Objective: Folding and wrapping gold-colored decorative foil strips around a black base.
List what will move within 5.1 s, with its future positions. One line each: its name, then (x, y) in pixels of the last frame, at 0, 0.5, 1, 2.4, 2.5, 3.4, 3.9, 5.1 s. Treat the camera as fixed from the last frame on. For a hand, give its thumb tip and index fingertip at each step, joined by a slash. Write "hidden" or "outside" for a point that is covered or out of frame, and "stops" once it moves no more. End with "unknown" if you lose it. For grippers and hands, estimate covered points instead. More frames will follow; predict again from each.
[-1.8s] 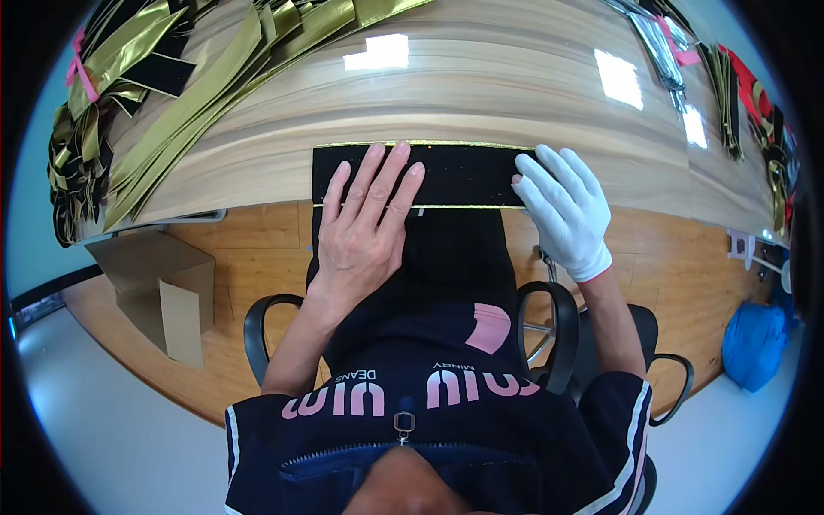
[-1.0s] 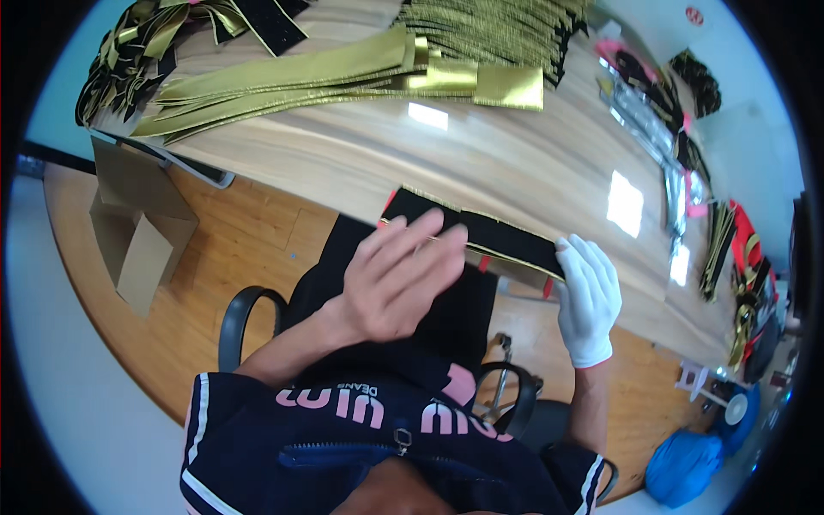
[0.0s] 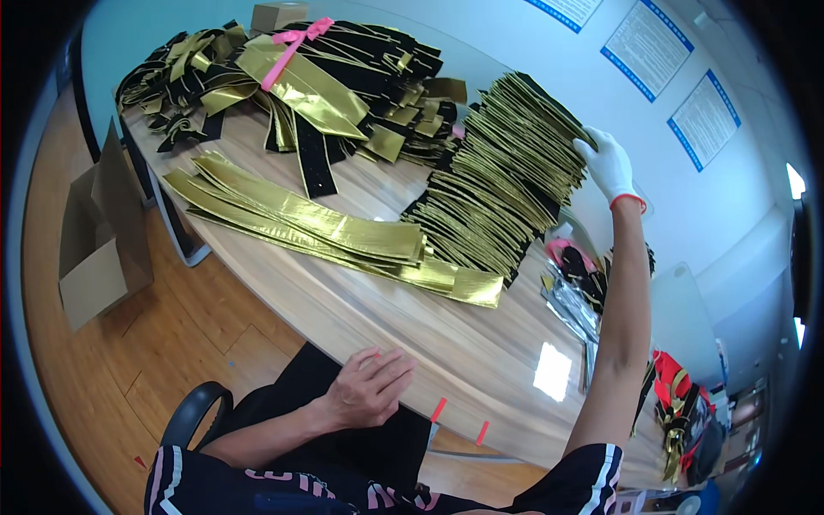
gold foil strip with black backing: (309, 216) (309, 216) (309, 216) (407, 374) (418, 378) (414, 386) (427, 396) (441, 405)
left hand: (396, 398)/(410, 373) (398, 400)/(413, 377) (400, 395)/(417, 370) (413, 422)/(430, 406) (417, 428)/(435, 412) (364, 369)/(357, 377) (375, 381)/(361, 383) (366, 380)/(368, 374)
right hand: (579, 136)/(585, 127) (603, 131)/(607, 122) (424, 257)/(402, 225) (571, 421)/(553, 405) (542, 399)/(526, 382) (399, 378)/(389, 336) (393, 357)/(393, 346) (395, 354)/(396, 347)

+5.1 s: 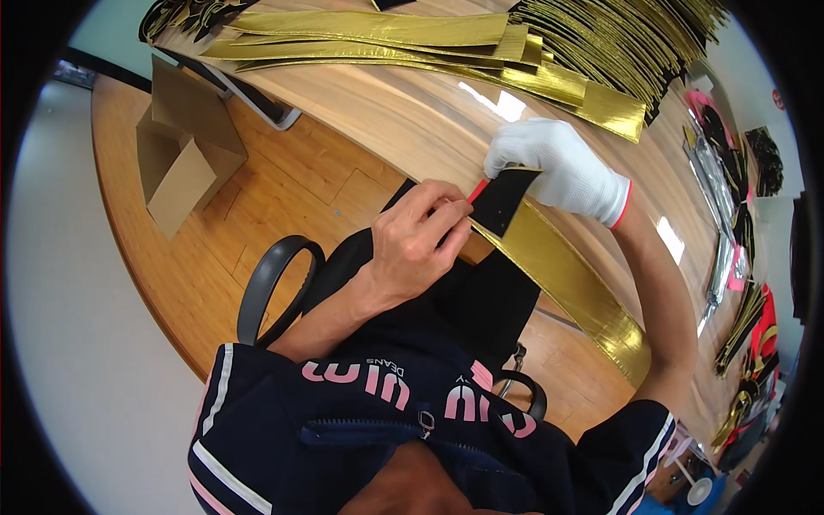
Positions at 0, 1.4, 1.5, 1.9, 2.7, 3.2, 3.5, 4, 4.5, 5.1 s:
gold foil strip with black backing: (556, 261) (567, 285) (565, 283) (565, 283) (565, 273) (561, 270) (561, 270) (561, 270) (561, 270) (578, 280)
left hand: (464, 217)/(465, 207) (483, 251)/(508, 226) (487, 248)/(512, 225) (478, 238)/(515, 216) (464, 234)/(504, 203) (498, 267)/(535, 229) (495, 264)/(531, 226) (483, 254)/(524, 219) (500, 257)/(535, 222) (516, 264)/(542, 228)
right hand: (503, 183)/(505, 172) (518, 189)/(507, 187) (519, 189)/(506, 188) (546, 192)/(530, 180) (542, 305)/(564, 264) (564, 300)/(574, 267) (563, 302)/(570, 270) (553, 305)/(562, 277) (554, 329)/(560, 310) (630, 364)/(614, 351)

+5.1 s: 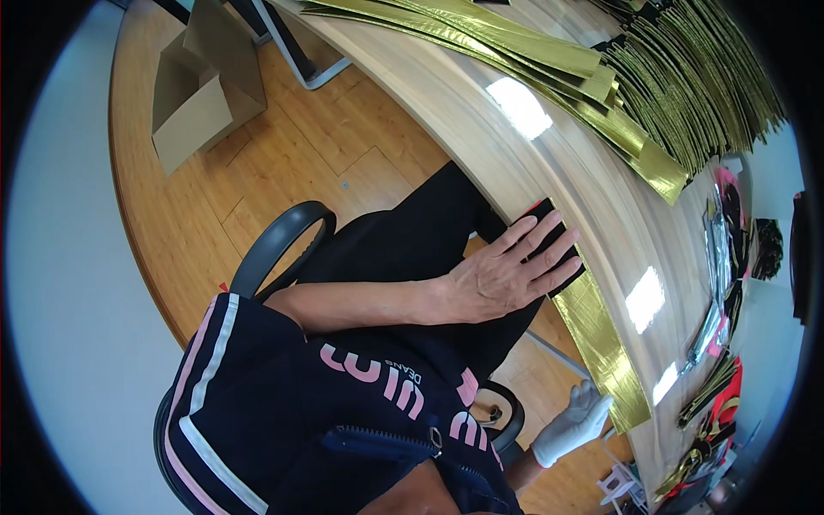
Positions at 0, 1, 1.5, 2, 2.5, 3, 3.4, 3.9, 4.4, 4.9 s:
gold foil strip with black backing: (586, 313) (576, 270) (576, 284) (567, 287) stops
left hand: (539, 285)/(573, 259) (526, 279)/(556, 254) (520, 285)/(569, 254) (505, 276)/(558, 257) (500, 273)/(558, 264) (503, 281)/(561, 271) (510, 287)/(558, 272) (504, 277)/(552, 269) stops
right hand: (612, 399)/(599, 384) (573, 309)/(610, 289) (550, 310)/(582, 285) (548, 316)/(582, 290) (559, 322)/(580, 296) (563, 324)/(581, 296) (564, 326)/(581, 299) (539, 322)/(575, 296) (529, 308)/(571, 286) (579, 353)/(619, 333)

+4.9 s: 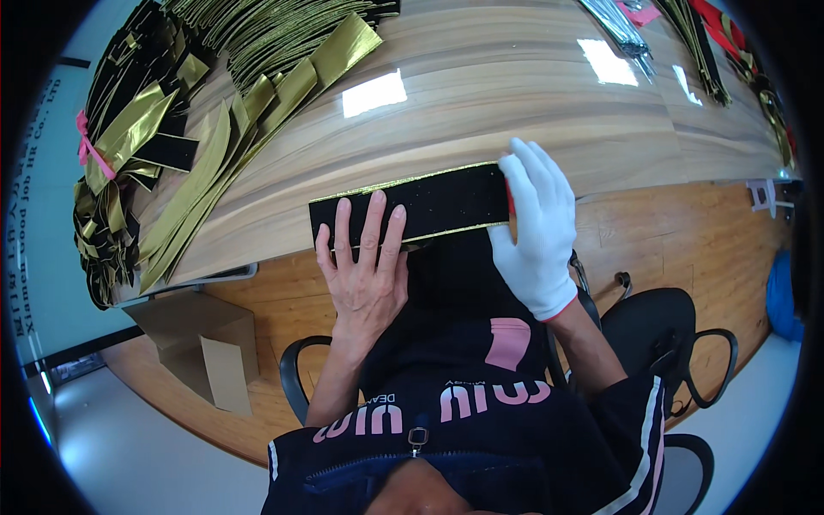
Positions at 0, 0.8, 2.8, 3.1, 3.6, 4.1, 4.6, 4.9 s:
right hand: (514, 215)/(499, 161) (497, 215)/(487, 204) (467, 198)/(465, 147) (515, 203)/(509, 163) (526, 213)/(511, 177) (503, 215)/(487, 205) (544, 213)/(534, 198) (526, 208)/(513, 226)

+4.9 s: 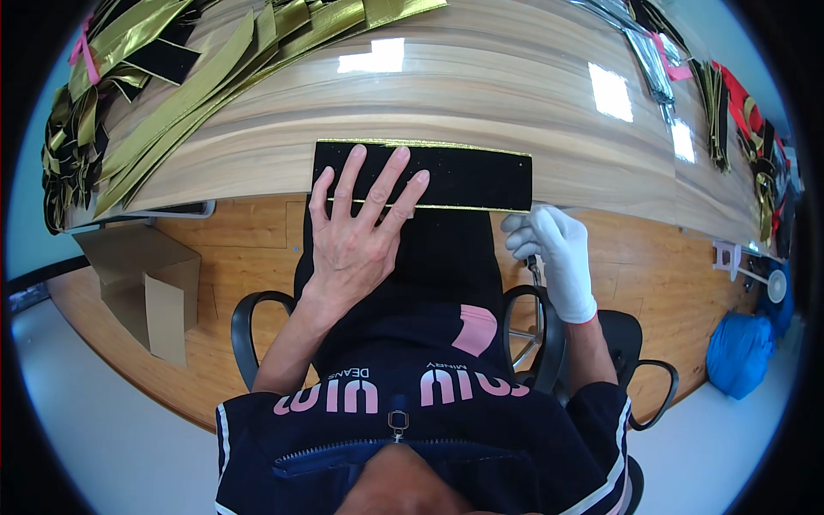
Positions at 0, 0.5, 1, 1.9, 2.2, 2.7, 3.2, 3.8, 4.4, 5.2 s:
gold foil strip with black backing: (188, 88) (188, 88) (188, 88) (188, 88) (188, 88) (188, 88) (173, 108) (168, 110) (207, 130) (375, 151)
right hand: (534, 206)/(513, 220) (521, 200)/(508, 219) (496, 224)/(494, 175) unknown

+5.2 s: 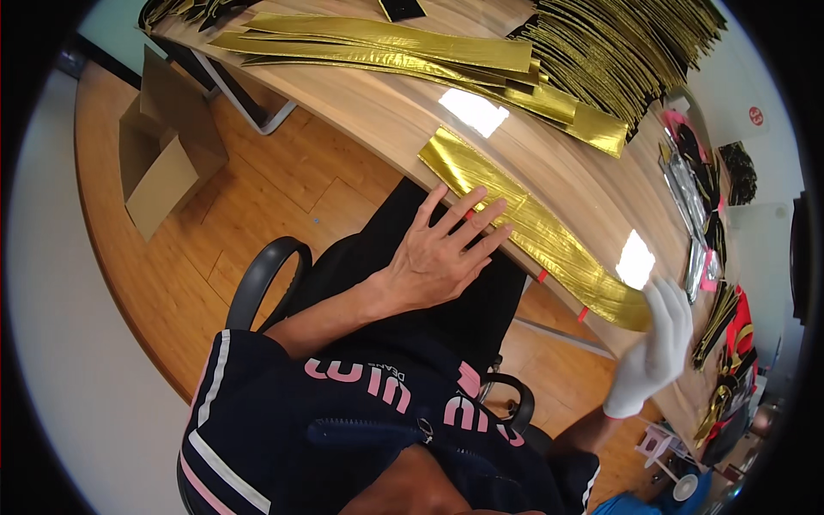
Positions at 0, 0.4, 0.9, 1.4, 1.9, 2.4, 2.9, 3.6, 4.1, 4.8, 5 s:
gold foil strip with black backing: (534, 225) (544, 229) (539, 242) (537, 239) (536, 244) (543, 263) (545, 264) (561, 268) (562, 276) stops
left hand: (484, 263)/(505, 229) (473, 250)/(505, 224) (428, 222)/(434, 205) (463, 217)/(452, 214) (469, 215)/(456, 210) (461, 215)/(449, 216) (458, 211)/(449, 209) (450, 223)/(461, 214) (436, 230)/(464, 216) (452, 225)/(455, 221) (455, 222)/(453, 223)
right hand: (657, 324)/(655, 290) (724, 393)/(740, 370) (500, 218)/(505, 185) (507, 207)/(503, 165) (497, 178)/(501, 175) (502, 183)/(516, 173) (497, 182)/(510, 170) (500, 185)/(498, 182) (525, 175)/(512, 166) (461, 262)/(486, 205) (465, 255)/(492, 201)

